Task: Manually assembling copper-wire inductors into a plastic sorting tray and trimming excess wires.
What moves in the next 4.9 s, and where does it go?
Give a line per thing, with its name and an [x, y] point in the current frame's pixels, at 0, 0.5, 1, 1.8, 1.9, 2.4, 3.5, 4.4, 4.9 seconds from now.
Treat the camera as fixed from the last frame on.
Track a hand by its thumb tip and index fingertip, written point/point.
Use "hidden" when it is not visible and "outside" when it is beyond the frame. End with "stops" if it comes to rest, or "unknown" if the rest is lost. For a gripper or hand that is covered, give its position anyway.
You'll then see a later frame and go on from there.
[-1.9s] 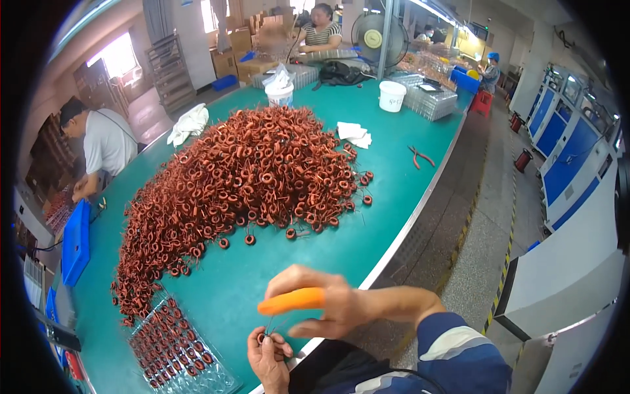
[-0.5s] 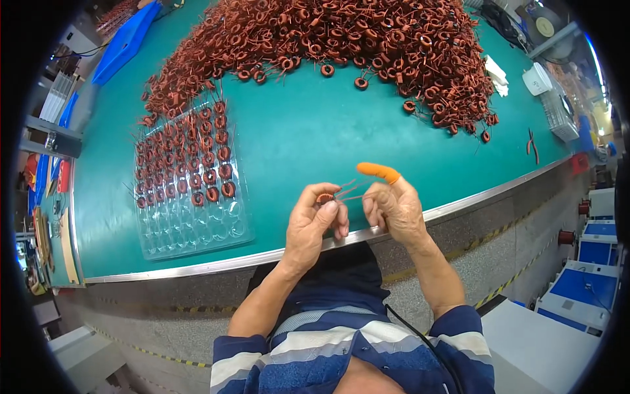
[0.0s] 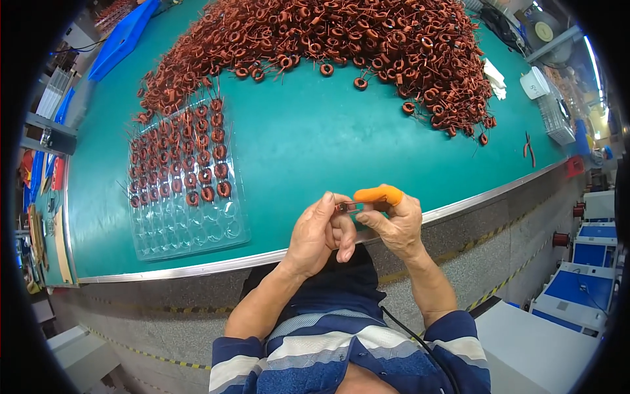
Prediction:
copper-wire ring inductor: [342, 207] [342, 216] [349, 221] [175, 202] [176, 202] [182, 203] stops
copper-wire ring inductor: hidden hidden hidden hidden hidden hidden [325, 195] [323, 185] [304, 192]
left hand: [326, 195]/[353, 204] [346, 219]/[351, 213] [346, 230]/[344, 218] [172, 199]/[169, 195] [180, 196]/[180, 190] [214, 244]/[212, 240] [331, 201]/[328, 189] [328, 190]/[330, 179] [304, 183]/[306, 180]
right hand: [356, 215]/[359, 192] [357, 200]/[356, 203] [358, 216]/[361, 200] [364, 183]/[364, 167] [366, 186]/[364, 170] [436, 136]/[443, 124] [338, 180]/[336, 157] [353, 186]/[359, 180] [340, 185]/[330, 171]

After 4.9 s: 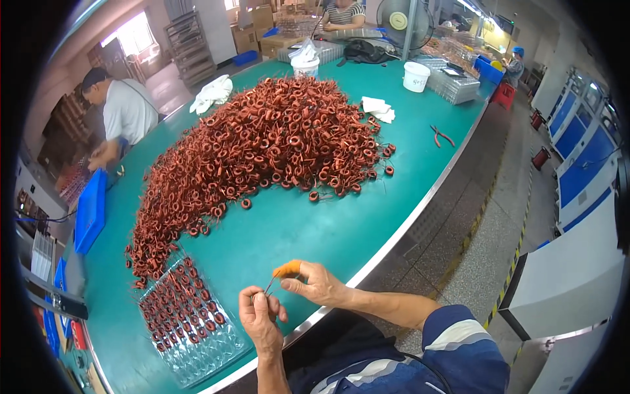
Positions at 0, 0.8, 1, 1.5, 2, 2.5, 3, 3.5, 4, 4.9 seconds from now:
copper-wire ring inductor: [264, 298] [276, 309] [283, 314] [285, 316] [277, 308] [294, 315] [293, 314] [291, 318] [292, 315] [294, 308]
left hand: [260, 293]/[262, 290] [283, 308]/[280, 299] [275, 311]/[290, 307] [293, 317]/[293, 308] [284, 306]/[282, 297] [298, 325]/[293, 311] [302, 318]/[291, 308] [298, 316]/[292, 308] [294, 313]/[294, 311] [293, 305]/[293, 304]
right hand: [282, 283]/[276, 276] [291, 293]/[293, 291] [291, 294]/[288, 283] [300, 303]/[300, 296] [312, 288]/[307, 282] [301, 303]/[301, 310] [301, 301]/[303, 302] [301, 306]/[301, 307] [301, 308]/[289, 298] [296, 300]/[291, 295]

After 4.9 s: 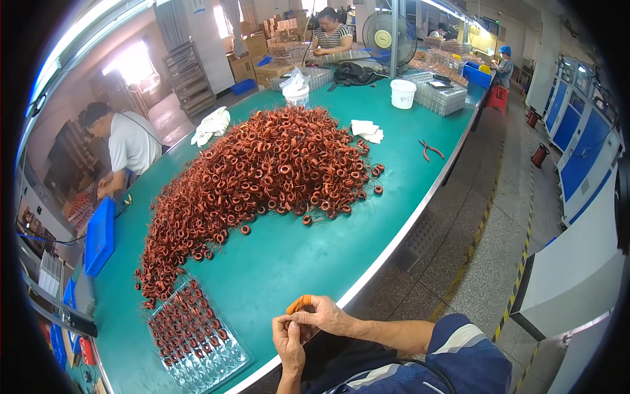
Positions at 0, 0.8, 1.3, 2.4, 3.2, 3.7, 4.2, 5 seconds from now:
copper-wire ring inductor: [293, 324] [291, 324] [294, 327] [272, 341] [186, 373] [192, 359] stops
left hand: [292, 321]/[293, 320] [292, 319]/[296, 319] [294, 322]/[296, 321] [265, 336]/[267, 336] [185, 373]/[184, 372] [190, 366]/[189, 365] [186, 362]/[185, 361] [277, 346]/[275, 344]
right hand: [294, 316]/[290, 312] [293, 313]/[290, 311] [305, 292]/[302, 285] [317, 282]/[317, 278] [318, 278]/[316, 274] [313, 222]/[312, 204] [310, 214]/[311, 201] [320, 195]/[319, 189]

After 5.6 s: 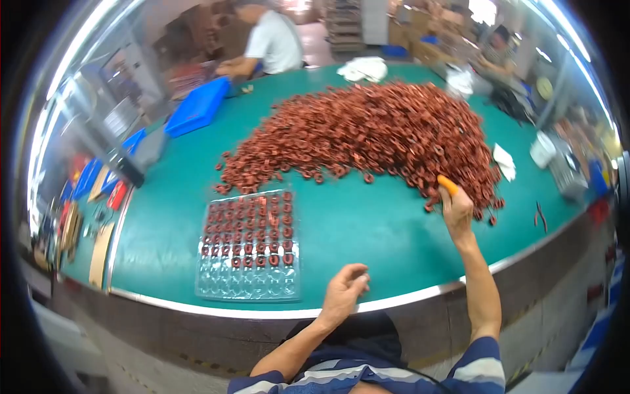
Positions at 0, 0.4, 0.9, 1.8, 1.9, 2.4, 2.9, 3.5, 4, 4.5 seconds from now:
copper-wire ring inductor: hidden [379, 246] [381, 256] [368, 249] [371, 251] [371, 250] [370, 259] [372, 274] [363, 277] [372, 280]
left hand: [363, 277]/[365, 268] [373, 248]/[372, 235] [369, 241]/[369, 242] [370, 245]/[376, 247] [371, 247]/[377, 249] [375, 255]/[378, 248] [377, 262]/[378, 252] [375, 272]/[379, 268] [369, 276]/[375, 274] [379, 282]/[378, 269]
right hand: [440, 188]/[439, 179] [386, 228]/[381, 216] [379, 232]/[382, 215] [386, 250]/[389, 246] [385, 253]/[388, 247] [396, 239]/[391, 239] [391, 255]/[386, 258] [394, 256]/[390, 256] [397, 263]/[397, 252] [391, 272]/[385, 277]

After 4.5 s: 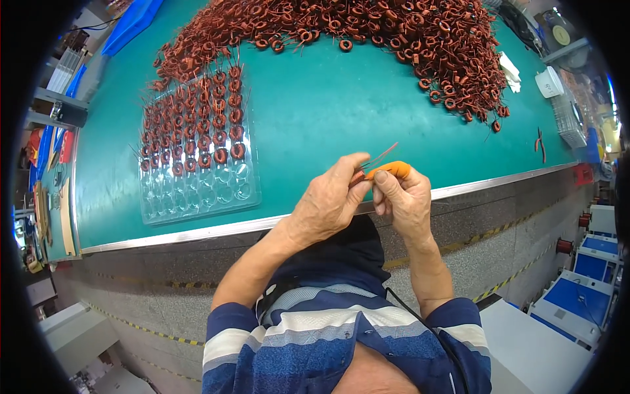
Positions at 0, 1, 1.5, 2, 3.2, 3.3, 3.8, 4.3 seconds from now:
copper-wire ring inductor: [356, 178] [341, 191] [338, 194] [342, 201] [322, 209] [315, 207] [241, 229] [161, 174]
left hand: [367, 182]/[365, 164] [354, 189]/[354, 186] [346, 191]/[348, 191] [348, 199]/[351, 199] [330, 212]/[339, 199] [330, 210]/[335, 195] [250, 212]/[253, 206] [158, 172]/[157, 167]
right hand: [383, 170]/[374, 175] [389, 168]/[369, 169] [372, 186]/[388, 155] [365, 195]/[392, 159] [385, 172]/[387, 149] [373, 184]/[379, 152] [341, 186]/[343, 161] [354, 165]/[351, 153]

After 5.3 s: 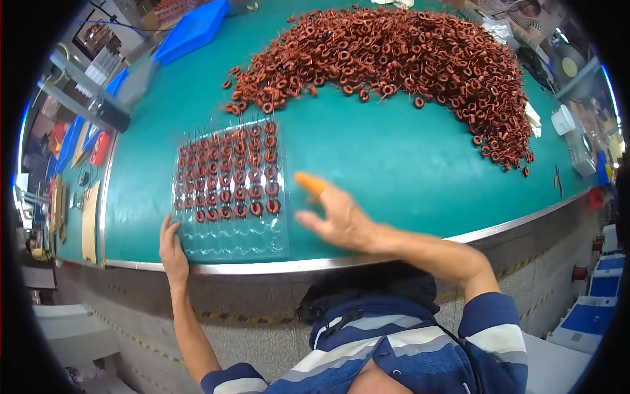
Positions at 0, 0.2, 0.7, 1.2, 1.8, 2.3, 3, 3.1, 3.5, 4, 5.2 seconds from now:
copper-wire ring inductor: hidden hidden [417, 89] [404, 159] [412, 170] [411, 169] [405, 168] [406, 173] [408, 194] [409, 200] [405, 204]
copper-wire ring inductor: hidden hidden [400, 91] [384, 140] stops
left hand: [176, 232]/[180, 220] [176, 230]/[179, 220] [183, 237]/[177, 222] [393, 148]/[398, 151] [422, 169]/[421, 168] [412, 159]/[418, 163] [413, 177]/[414, 164] [414, 182]/[415, 169] [413, 188]/[416, 193] [417, 200]/[421, 200] [416, 205]/[412, 198]
right hand: [307, 213]/[306, 178] [386, 89]/[384, 72] [423, 79]/[415, 77] [420, 146]/[411, 143] [428, 150]/[420, 154] [434, 165]/[440, 163] [440, 162]/[428, 166] [442, 161]/[428, 170] [433, 174]/[427, 178] [432, 192]/[435, 186] [433, 174]/[427, 179]

